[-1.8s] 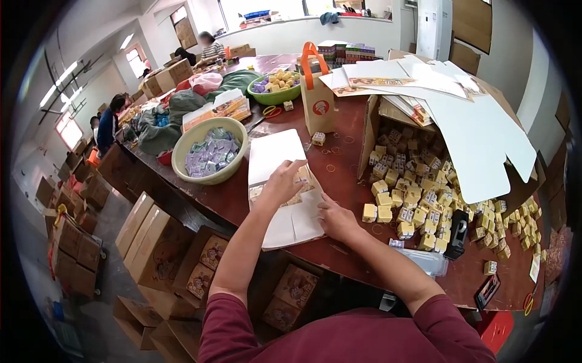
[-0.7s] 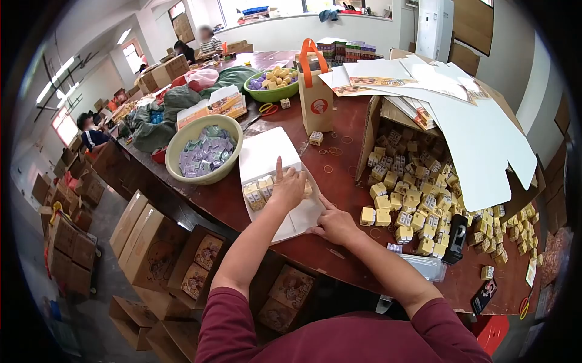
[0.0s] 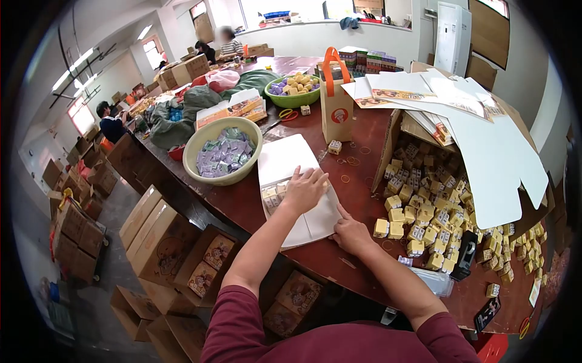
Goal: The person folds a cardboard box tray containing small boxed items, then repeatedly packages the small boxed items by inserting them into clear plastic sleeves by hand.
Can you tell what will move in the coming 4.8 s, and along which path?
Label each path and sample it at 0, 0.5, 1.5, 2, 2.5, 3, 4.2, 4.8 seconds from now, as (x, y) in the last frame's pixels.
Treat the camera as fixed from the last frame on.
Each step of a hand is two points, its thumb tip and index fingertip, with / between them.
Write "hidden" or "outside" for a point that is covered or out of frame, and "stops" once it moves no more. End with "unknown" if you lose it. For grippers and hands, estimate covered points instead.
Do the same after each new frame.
white cardboard box tray: (296, 194) (297, 199) (304, 199) (308, 199) (308, 199) (308, 199) (306, 188) (305, 184)
stack of clear plastic sleeves: (432, 282) (432, 282) (432, 282) (432, 282) (432, 282) (432, 282) (420, 285) (413, 286)
left hand: (321, 190)/(327, 174) (320, 189)/(323, 170) (493, 294)/(491, 274) unknown

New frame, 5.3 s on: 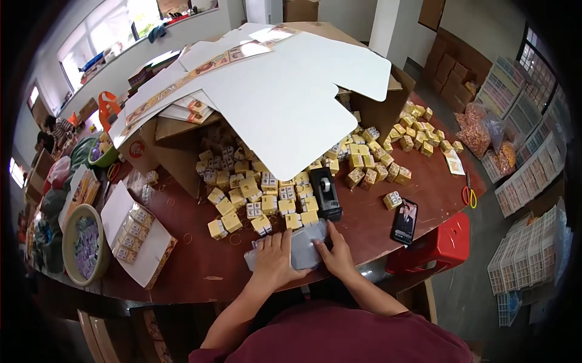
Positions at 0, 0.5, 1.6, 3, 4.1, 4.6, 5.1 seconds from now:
stack of clear plastic sleeves: (298, 248) (295, 248) (294, 249) (280, 249) stops
black tape dispenser: (325, 193) (329, 194) (340, 193) stops
clear plastic sleeve: hidden hidden (303, 246) (302, 261) (320, 278) (312, 271) (308, 278)
small yellow box: hidden hidden hidden hidden (326, 253) (311, 253) (307, 276)
left hand: (305, 271)/(287, 231) (305, 271)/(289, 230) (307, 268)/(294, 233) (305, 285)/(296, 248) (330, 296)/(327, 264) (329, 283)/(314, 255) (328, 290)/(312, 258)
right hand: (316, 242)/(329, 222) (333, 216)/(348, 201) (315, 232)/(318, 228) (383, 193)/(381, 192) (337, 268)/(336, 245) (323, 269)/(321, 241) (318, 285)/(303, 275)

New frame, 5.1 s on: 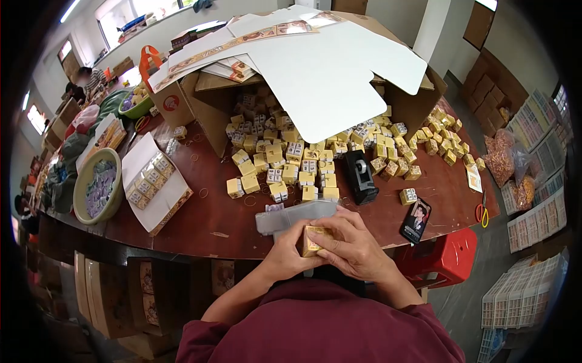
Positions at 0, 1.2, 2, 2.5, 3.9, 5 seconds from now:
clear plastic sleeve: (314, 243) (318, 248) (319, 248) (317, 251) (318, 254) (327, 257)
small yellow box: (314, 240) (318, 246) (319, 245) (320, 238) (319, 242) (330, 242)
left hand: (331, 260)/(321, 226) (334, 260)/(322, 232) (332, 259)/(321, 229) (319, 248)/(319, 233) (320, 247)/(319, 237) (330, 247)/(328, 235)
right hand: (322, 252)/(311, 235) (334, 254)/(330, 240) (331, 242)/(327, 235) (353, 215)/(349, 214) (366, 197)/(366, 200) (367, 206)/(369, 205)

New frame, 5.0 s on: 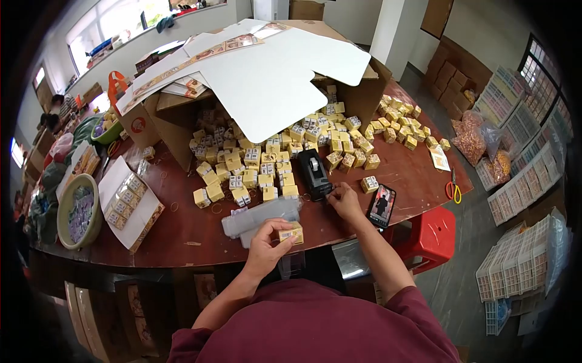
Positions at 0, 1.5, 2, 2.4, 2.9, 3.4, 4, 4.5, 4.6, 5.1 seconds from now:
clear plastic sleeve: (291, 250) (314, 213) (309, 213) (313, 213) (308, 212) (309, 217) (279, 248) (275, 251) (275, 254) (193, 235)
small yellow box: (291, 235) (316, 210) (310, 209) (313, 208) (303, 202) (303, 208) (280, 244) (275, 249) (275, 252) (202, 245)
small yellow box: (369, 184) (369, 184) (369, 184) (369, 184) (369, 184) (369, 184) (369, 184) (361, 182) (352, 181) (197, 194)
left hand: (292, 239)/(289, 228) (319, 223)/(316, 199) (311, 226)/(312, 210) (322, 233)/(312, 203) (298, 222)/(299, 197) (303, 213)/(295, 199) (280, 262)/(277, 233) (280, 263)/(277, 238) (278, 264)/(276, 240) (212, 254)/(199, 233)
right hand: (329, 199)/(331, 198) (335, 220)/(333, 222) (319, 219)/(321, 227) (316, 226)/(319, 233) (312, 228)/(313, 204) (314, 233)/(319, 209) (378, 160)/(378, 153) (357, 186)/(364, 178) (350, 184)/(354, 174) (211, 191)/(209, 179)

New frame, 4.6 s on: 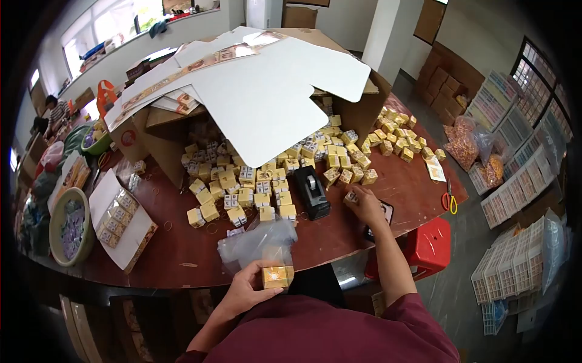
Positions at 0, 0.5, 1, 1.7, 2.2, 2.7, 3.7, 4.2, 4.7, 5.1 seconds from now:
clear plastic sleeve: (276, 280) (191, 260) (176, 278) (216, 271) (262, 298) (264, 274) (252, 265) (266, 276) (266, 270) (268, 276)
small yellow box: (276, 277) (200, 270) (185, 287) (217, 272) (258, 290) (261, 273) (258, 277) (269, 285) (271, 288) (273, 291)
small yellow box: (351, 199) (203, 221) (134, 177) stops
small yellow box: hidden hidden hidden hidden (258, 256) (251, 248) (253, 261) (265, 272) stops
left hand: (280, 290)/(277, 265) (212, 280)/(197, 258) (193, 294)/(177, 275) (227, 283)/(210, 260) (256, 304)/(258, 285) (267, 278)/(267, 259) (262, 279)/(238, 244) (275, 291)/(259, 263) (276, 282)/(261, 252) (278, 285)/(266, 251)
right hand: (348, 201)/(352, 190) (208, 219)/(204, 203) (159, 214)/(164, 206) (251, 183)/(243, 166) (270, 255)/(255, 253) (270, 257)/(249, 228) (273, 275)/(264, 246) (277, 278)/(268, 267) (277, 271)/(268, 258) (273, 270)/(267, 259)

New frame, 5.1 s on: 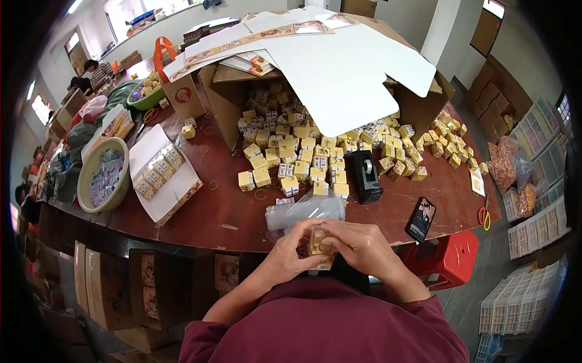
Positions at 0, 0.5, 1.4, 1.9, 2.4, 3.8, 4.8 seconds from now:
clear plastic sleeve: (319, 248) (314, 243) (313, 244) (315, 238) (309, 233) (337, 234) (328, 228)
small yellow box: (321, 263) (316, 257) (313, 258) (318, 248) (312, 242) (338, 245) (322, 235)
small yellow box: (319, 240) (313, 238) (314, 238) (312, 231) (307, 227) (335, 229) (334, 223)
left hand: (325, 259)/(320, 222) (323, 256)/(316, 221) (318, 256)/(312, 220) (313, 248)/(312, 227) (311, 244)/(310, 229) (339, 240)/(340, 219) (330, 243)/(334, 215)
right hand: (328, 242)/(325, 229) (325, 239)/(320, 226) (323, 232)/(318, 223) (358, 200)/(354, 192) (375, 179)/(376, 184) (350, 235)/(347, 230) (333, 232)/(340, 232)

